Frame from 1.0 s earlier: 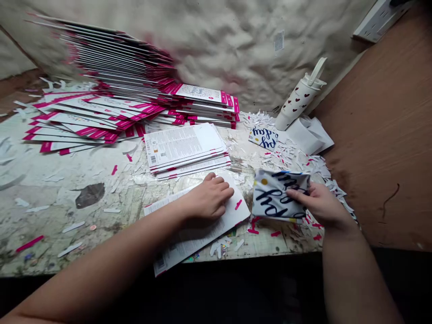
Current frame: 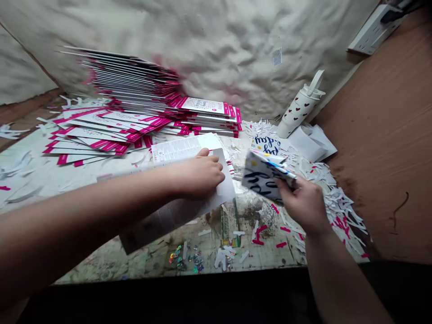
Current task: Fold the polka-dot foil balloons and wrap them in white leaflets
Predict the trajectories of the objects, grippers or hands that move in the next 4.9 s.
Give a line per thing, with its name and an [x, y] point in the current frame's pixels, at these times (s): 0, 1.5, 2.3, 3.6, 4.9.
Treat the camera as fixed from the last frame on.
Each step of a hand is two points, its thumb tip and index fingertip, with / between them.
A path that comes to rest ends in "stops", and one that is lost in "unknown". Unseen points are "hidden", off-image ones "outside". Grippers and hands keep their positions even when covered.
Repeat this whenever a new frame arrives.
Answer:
folded polka-dot foil balloon with blue lettering: [267, 176] hidden [217, 186] hidden hidden
white printed leaflet sleeve: [179, 200] [193, 233] [221, 173] [222, 222] [224, 214]
left hand: [211, 185]/[209, 189] [219, 193]/[218, 198] [210, 205]/[202, 158] [211, 213]/[207, 229] [212, 208]/[210, 224]
right hand: [277, 180]/[277, 178] [219, 197]/[220, 195] [225, 201]/[228, 175] [224, 199]/[222, 204] [266, 182]/[265, 174]

